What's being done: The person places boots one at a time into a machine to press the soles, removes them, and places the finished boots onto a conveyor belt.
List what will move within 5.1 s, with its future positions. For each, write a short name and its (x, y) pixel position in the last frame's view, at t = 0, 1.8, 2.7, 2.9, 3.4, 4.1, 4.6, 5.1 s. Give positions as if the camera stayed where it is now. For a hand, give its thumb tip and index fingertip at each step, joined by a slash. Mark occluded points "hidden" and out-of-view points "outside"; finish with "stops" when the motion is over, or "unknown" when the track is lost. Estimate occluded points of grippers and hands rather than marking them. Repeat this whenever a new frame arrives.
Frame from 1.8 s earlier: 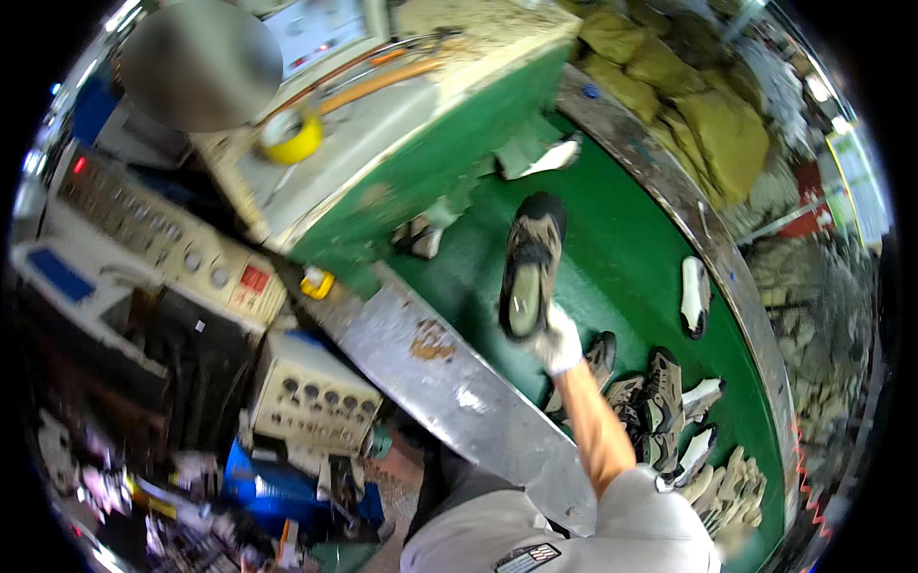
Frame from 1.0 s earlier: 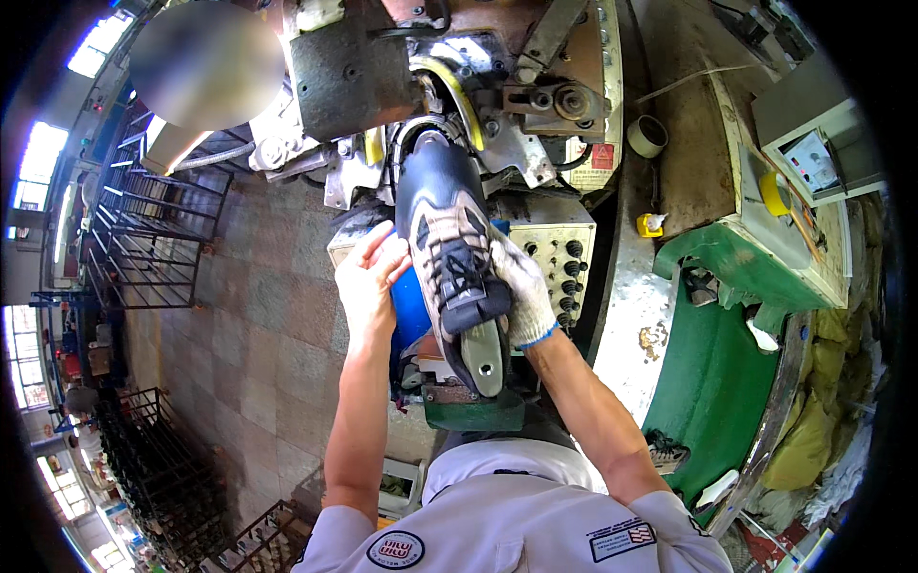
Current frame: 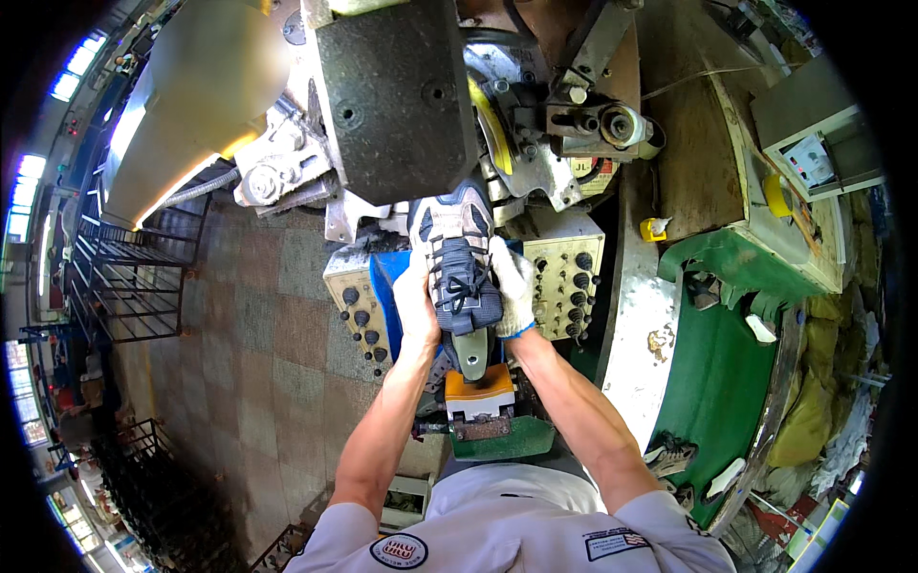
brown and black shoe on a last: (458, 265) (456, 322) (363, 272) (419, 338) hidden hidden hidden hidden
brown and black shoe on a last: hidden (506, 373) hidden hidden (723, 430) stops
brown and black shoe on a last: (701, 291) (701, 291) (700, 298) (703, 307) (609, 356) (456, 277) (453, 275) (442, 273)
left hand: (418, 255)/(444, 253) (484, 463)/(468, 417) (380, 320)/(357, 295) (348, 381)/(343, 369) (537, 302)/(536, 294) (399, 256)/(389, 232) (416, 258)/(446, 267) (413, 264)/(443, 268)
right hand: (495, 242)/(472, 246) (592, 386)/(556, 361) (698, 290)/(701, 300) (696, 303)/(698, 299) (607, 344)/(584, 328) (489, 255)/(473, 230) (490, 252)/(472, 251) (488, 253)/(475, 256)

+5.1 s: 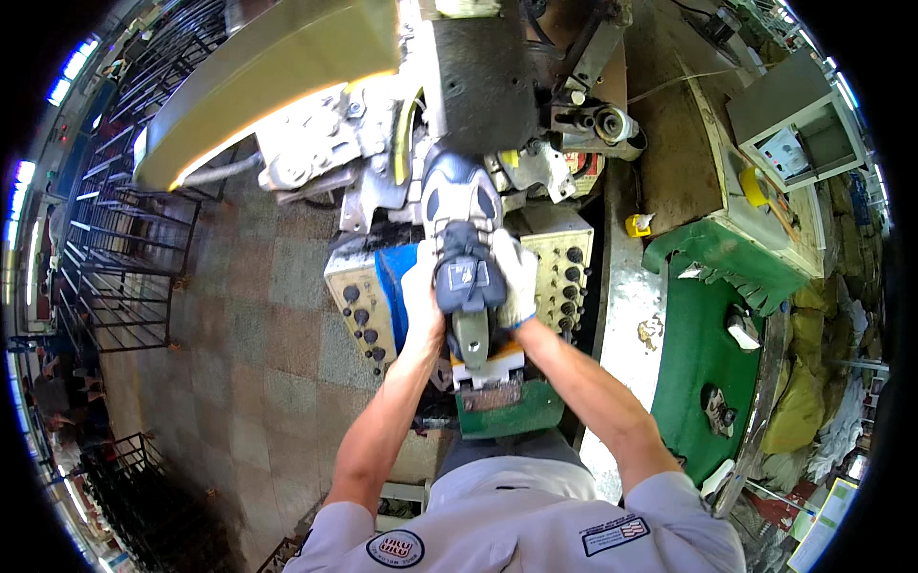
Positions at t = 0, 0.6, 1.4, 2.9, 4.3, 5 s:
brown and black shoe on a last: hidden (444, 342) (522, 461) (704, 455) hidden hidden
brown and black shoe on a last: (463, 251) (459, 270) (459, 270) hidden hidden hidden
brown and black shoe on a last: (742, 328) (742, 328) (742, 328) (698, 349) (469, 251) (473, 266)
left hand: (425, 252)/(452, 257) (460, 364)/(420, 350) (475, 447)/(467, 403) (581, 297)/(572, 278) (424, 246)/(450, 249) (428, 249)/(456, 246)
right hand: (496, 240)/(482, 245) (618, 344)/(614, 330) (593, 422)/(507, 353) (699, 352)/(676, 332) (490, 238)/(478, 232) (503, 224)/(484, 229)

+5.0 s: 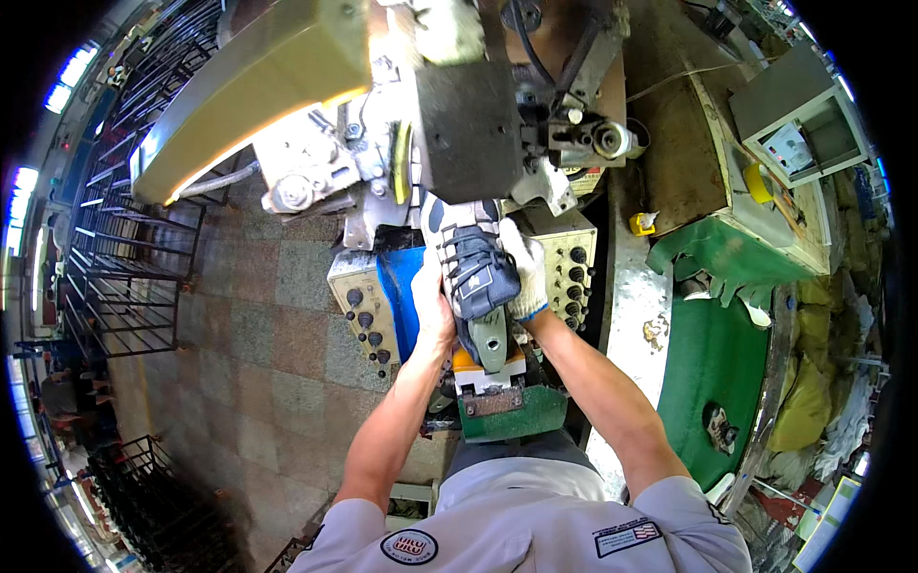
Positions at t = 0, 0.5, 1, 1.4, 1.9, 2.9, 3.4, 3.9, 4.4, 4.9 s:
brown and black shoe on a last: hidden (458, 374) (415, 404) (650, 383) (661, 402) (673, 423) stops
brown and black shoe on a last: (470, 272) (476, 287) (476, 287) (476, 287) (404, 249) hidden hidden hidden hidden (455, 342)
brown and black shoe on a last: (694, 288) (694, 288) (694, 288) (694, 288) (683, 287) (502, 297) (471, 256) (472, 257) (466, 267) (470, 285)
left hand: (427, 255)/(456, 250) (454, 394)/(442, 361) (400, 471)/(411, 416) (465, 325)/(448, 302) (422, 284)/(390, 269) (434, 270)/(415, 251) (421, 252)/(455, 257) (423, 248)/(453, 248) (418, 264)/(446, 253) (470, 358)/(441, 335)
right hand: (501, 228)/(483, 233) (631, 331)/(617, 324) (594, 396)/(527, 335) (686, 350)/(668, 332) (693, 290)/(698, 306) (532, 281)/(507, 261) (499, 240)/(478, 231) (499, 234)/(475, 237) (513, 235)/(492, 247) (626, 336)/(615, 323)

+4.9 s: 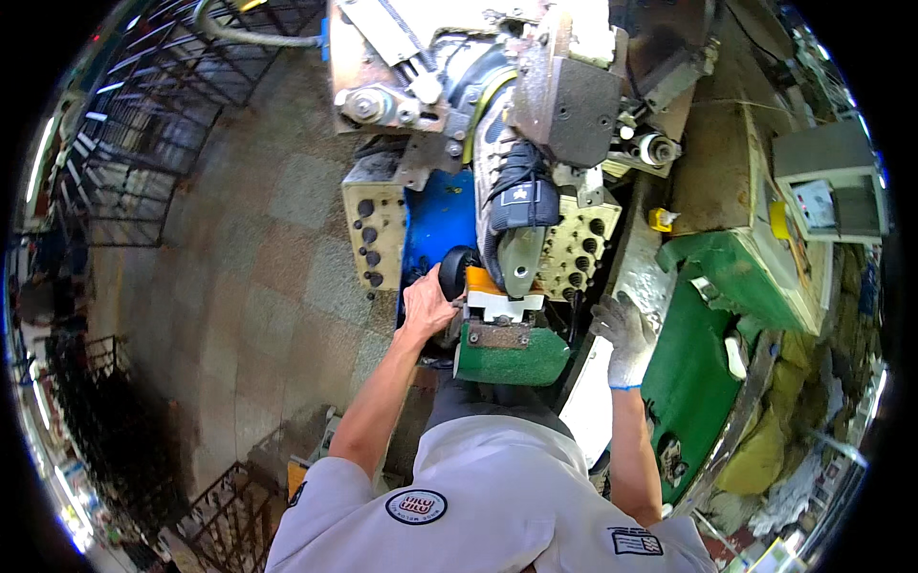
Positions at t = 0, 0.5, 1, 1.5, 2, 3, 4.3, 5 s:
brown and black shoe on a last: (456, 275) (522, 354) (659, 438) stops
brown and black shoe on a last: (514, 201) (514, 201) (514, 201) (514, 201) (514, 201) hidden (434, 269) (409, 330)
brown and black shoe on a last: (736, 354) (736, 354) (736, 354) (728, 353) (684, 347) (515, 177) (510, 196) (510, 196)
left hand: (468, 295)/(443, 266) (516, 339)/(499, 296) (453, 200)/(426, 178) (441, 180)/(412, 166) (414, 237)/(410, 217) (458, 163)/(484, 175) (435, 279)/(406, 261) (406, 342)/(386, 323)
right hand: (633, 308)/(622, 296) (584, 333)/(522, 265) (679, 403)/(668, 421) (729, 336)/(715, 359) (687, 353)/(682, 337) (541, 163)/(523, 156) (622, 250)/(594, 243) (618, 291)/(598, 275)

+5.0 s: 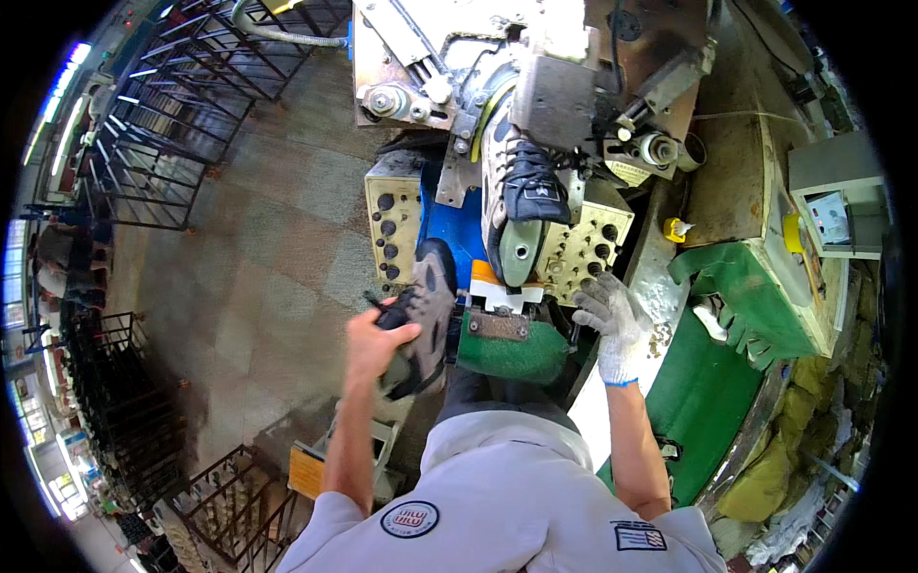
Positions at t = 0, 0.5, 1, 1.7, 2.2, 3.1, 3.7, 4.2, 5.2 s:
brown and black shoe on a last: (420, 318) (617, 354) (640, 389) (659, 420) (659, 420) (659, 420) (659, 420) (659, 420) hidden
brown and black shoe on a last: (519, 186) (519, 186) (476, 161) hidden hidden hidden (452, 276) (432, 308) (659, 452)
brown and black shoe on a last: (710, 318) (710, 318) (711, 330) (599, 290) (519, 187) (517, 188) (520, 190) (520, 190) (512, 194)
left hand: (416, 328)/(399, 310) (493, 278)/(501, 271) (457, 200)/(435, 184) (530, 230)/(524, 208) (463, 169)/(452, 143) (484, 165)/(501, 185) (444, 293)/(420, 281) (446, 303)/(416, 281) (503, 185)/(479, 163)
right hand: (622, 290)/(605, 275) (685, 334)/(668, 320) (707, 313)/(701, 323) (624, 292)/(596, 278) (558, 178)/(538, 169) (556, 167)/(533, 166) (637, 296)/(620, 279) (627, 312)/(611, 298) (692, 430)/(681, 442)

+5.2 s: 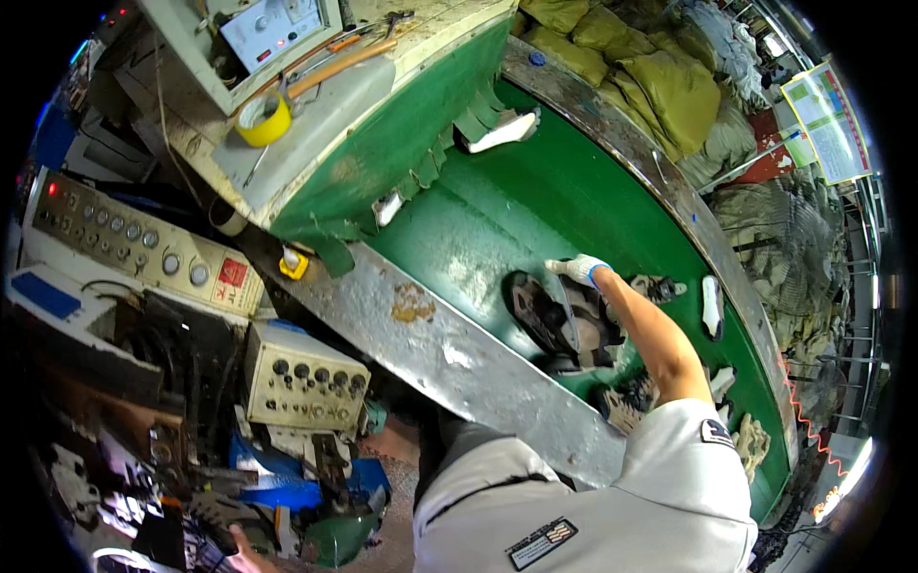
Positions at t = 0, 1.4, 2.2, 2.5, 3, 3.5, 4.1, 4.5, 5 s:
brown and black shoe on a last: (552, 315) (526, 328) (526, 328) (526, 328) (526, 328) (526, 328) (526, 328) hidden hidden
brown and black shoe on a last: (229, 519) hidden hidden hidden hidden (269, 542) (309, 515) (311, 523) outside
brown and black shoe on a last: (499, 132) (312, 432) (205, 530) (210, 524) (212, 526) (222, 526) stops
left hand: (221, 543)/(212, 547) (257, 484)/(252, 468) (214, 521)/(209, 512) (219, 512)/(233, 496) (217, 512)/(231, 499) (228, 507)/(236, 491) (330, 505)/(327, 510) (319, 500)/(316, 503) outside
right hand: (540, 261)/(559, 264) (339, 390)/(324, 408) (205, 487)/(200, 478) (210, 483)/(210, 475) (215, 488)/(213, 479) (212, 479)/(221, 481) (308, 436)/(313, 420) (295, 460)/(296, 443) outside/(249, 567)

